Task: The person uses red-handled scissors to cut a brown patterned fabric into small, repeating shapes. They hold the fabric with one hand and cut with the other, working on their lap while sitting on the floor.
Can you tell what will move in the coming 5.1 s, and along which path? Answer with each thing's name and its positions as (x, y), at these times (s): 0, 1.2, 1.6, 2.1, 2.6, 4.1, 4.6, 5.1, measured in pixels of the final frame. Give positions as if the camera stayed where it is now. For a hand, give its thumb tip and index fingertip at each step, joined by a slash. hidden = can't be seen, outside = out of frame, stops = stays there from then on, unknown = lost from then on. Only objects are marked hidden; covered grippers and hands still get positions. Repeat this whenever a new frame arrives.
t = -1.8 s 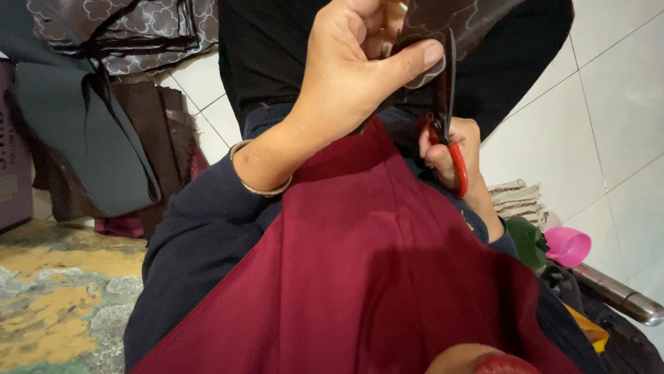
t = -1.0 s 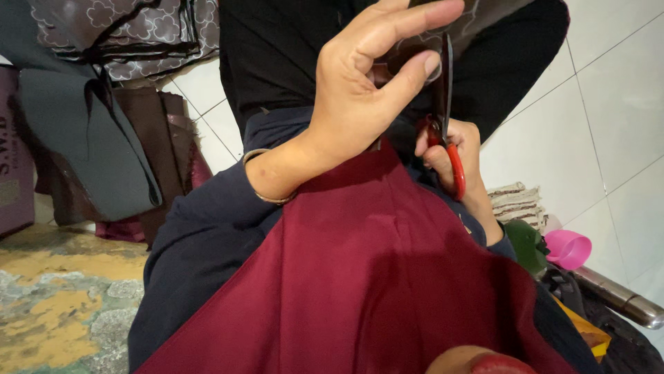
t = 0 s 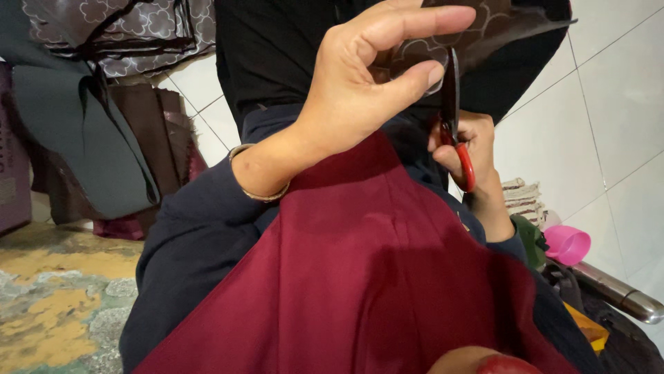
red-handled scissors: (449, 125) (488, 128) (496, 128) (496, 125) (466, 122) (459, 136) (457, 133) (455, 131)
brown flower-patterned fabric sheet: (472, 36) (462, 47) (466, 57) (465, 55) (475, 29) (472, 50) (472, 50) (476, 43)
left hand: (432, 69)/(451, 28) (430, 77)/(463, 36) (420, 89)/(465, 56) (421, 85)/(470, 53) (435, 42)/(442, 35) (430, 53)/(450, 18) (431, 57)/(452, 21) (431, 53)/(451, 12)
right hand: (435, 156)/(436, 147) (482, 167)/(479, 151) (482, 168)/(491, 154) (485, 166)/(489, 154) (460, 153)/(448, 150) (464, 170)/(442, 152) (464, 171)/(442, 165) (460, 166)/(443, 163)

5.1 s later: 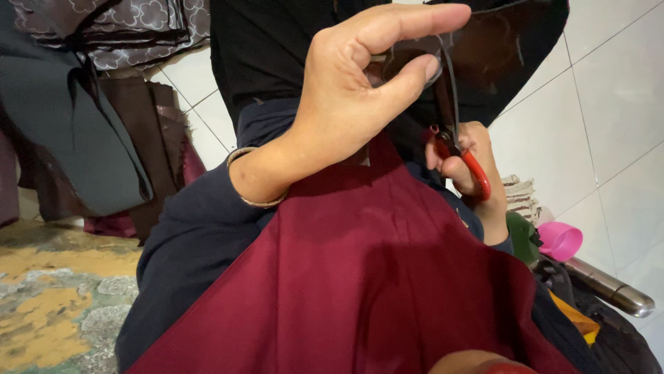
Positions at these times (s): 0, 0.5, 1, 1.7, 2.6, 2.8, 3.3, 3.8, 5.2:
red-handled scissors: (449, 135) (445, 133) (442, 133) (439, 130) (445, 127) (447, 122) (493, 98) (506, 80) (453, 107)
brown flower-patterned fabric sheet: (472, 52) (472, 47) (470, 50) (469, 48) (470, 53) (474, 61) (427, 88) (448, 50) (448, 50)
small brown flower cutout: hidden hidden hidden hidden hidden (416, 57) (428, 53) (435, 79) (415, 71)
left hand: (428, 61)/(449, 22) (431, 60)/(449, 19) (430, 59)/(444, 9) (429, 59)/outside (430, 62)/outside (431, 64)/outside (438, 64)/(436, 29) (441, 73)/(446, 60) (431, 71)/(417, 67)
right hand: (454, 170)/(437, 166) (446, 166)/(432, 166) (449, 163)/(426, 165) (448, 164)/(422, 160) (449, 157)/(433, 166) (455, 156)/(430, 159) (459, 119)/(443, 100) (453, 96)/(454, 93) (456, 157)/(433, 127)

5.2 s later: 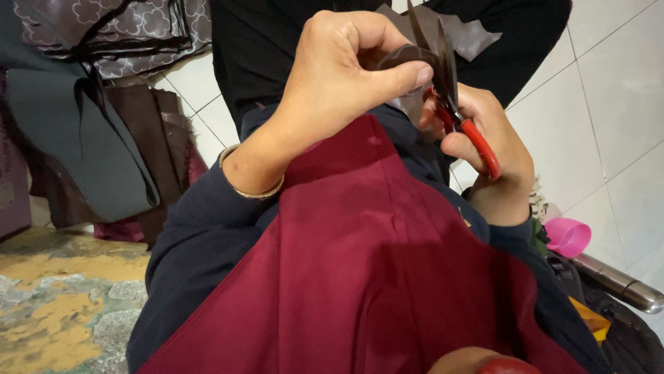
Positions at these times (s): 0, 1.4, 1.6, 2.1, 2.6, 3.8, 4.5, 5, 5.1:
red-handled scissors: (449, 102) (451, 103) (455, 98) (476, 39) (490, 20) (414, 48) (469, 57) (486, 55) (484, 55)
small brown flower cutout: (408, 66) (399, 72) (395, 53) (421, 33) (422, 35) (352, 6) (288, 4) outside outside
left hand: (424, 66)/(411, 63) (412, 76)/(389, 76) (415, 59)/(403, 55) (414, 30)/(412, 28) (404, 27)/(412, 25) outside outside outside unknown
right hand: (452, 152)/(430, 123) (449, 138)/(464, 133) (453, 128)/(455, 126) (430, 61)/(425, 56) (449, 34)/(446, 44) (393, 59)/(392, 63) (455, 59)/(432, 65) (488, 53)/(458, 71) (486, 52)/(454, 68)

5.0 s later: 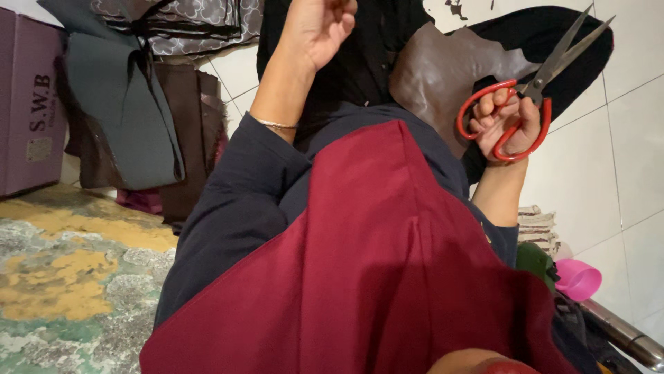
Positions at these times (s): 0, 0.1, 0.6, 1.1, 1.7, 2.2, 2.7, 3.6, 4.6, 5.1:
red-handled scissors: (532, 90) (530, 90) (510, 76) (467, 110) (466, 119) (465, 120) (474, 113) (543, 81) (544, 81) (557, 89)
small brown flower cutout: (356, 8) (358, 7) (369, 0) (439, 56) (438, 66) (435, 66) (437, 64) (470, 86) (473, 75) hidden
right hand: (535, 89)/(501, 102) (533, 87)/(498, 98) (497, 82)/(464, 91) (464, 140)/(440, 125) (463, 156)/(442, 145) (456, 152)/(454, 155) (461, 144)/(455, 143) (493, 97)/(482, 99) (498, 85)/(487, 94) (520, 99)/(505, 105)

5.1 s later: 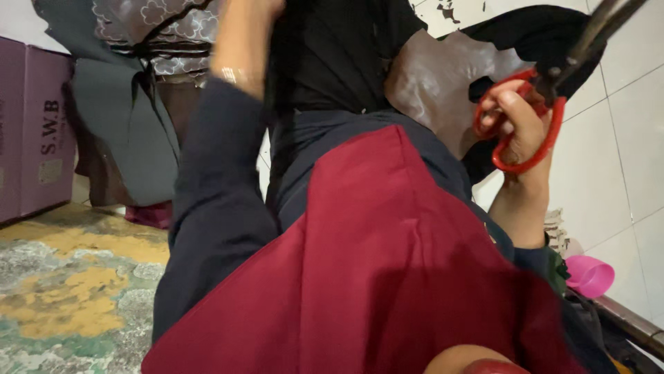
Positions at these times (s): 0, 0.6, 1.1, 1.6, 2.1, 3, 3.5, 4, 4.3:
red-handled scissors: (548, 81) (555, 100) (551, 100) (527, 88) (576, 82) (517, 74) (480, 70) (569, 54) (613, 56)
brown flower-patterned fabric sheet: (444, 79) (444, 79) (465, 49) hidden (654, 1) hidden hidden hidden hidden
right hand: (511, 93)/(497, 100) (522, 110)/(511, 111) (517, 109)/(506, 107) (490, 102)/(475, 100) (539, 86)/(538, 64) (460, 80)/(465, 69) (440, 88)/(440, 84) (508, 66)/(511, 44) (540, 61)/(547, 36)

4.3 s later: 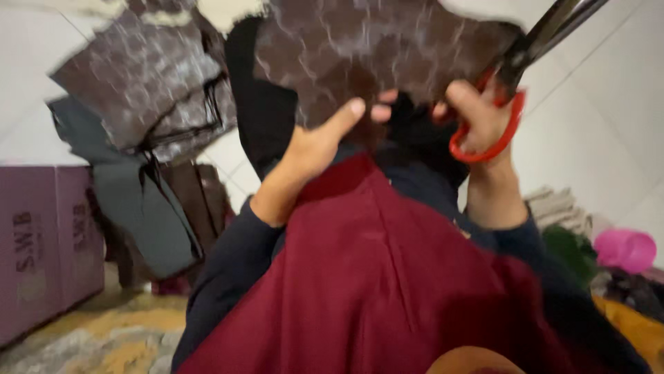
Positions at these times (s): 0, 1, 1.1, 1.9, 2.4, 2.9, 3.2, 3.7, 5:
red-handled scissors: (509, 71) (430, 139) (422, 143) (433, 128) (418, 109) (416, 114) (415, 114) (417, 113) (431, 121)
brown flower-patterned fabric sheet: (368, 54) (295, 80) (295, 79) (266, 97) (266, 112) (270, 122) (270, 122) (266, 125) (248, 112)
left hand: (355, 103)/(370, 80) (341, 83)/(349, 86) (342, 80)/(349, 88) (357, 85)/(365, 85) (379, 101)/(397, 122) (386, 109)/(411, 131) (387, 112)/(412, 134) (385, 112)/(409, 135) (369, 108)/(371, 85)
right hand: (456, 88)/(454, 68) (414, 164)/(412, 148) (409, 171)/(407, 153) (427, 163)/(412, 147) (420, 145)/(394, 131) (426, 146)/(394, 135) (425, 146)/(395, 138) (432, 150)/(401, 147) (443, 149)/(420, 153)

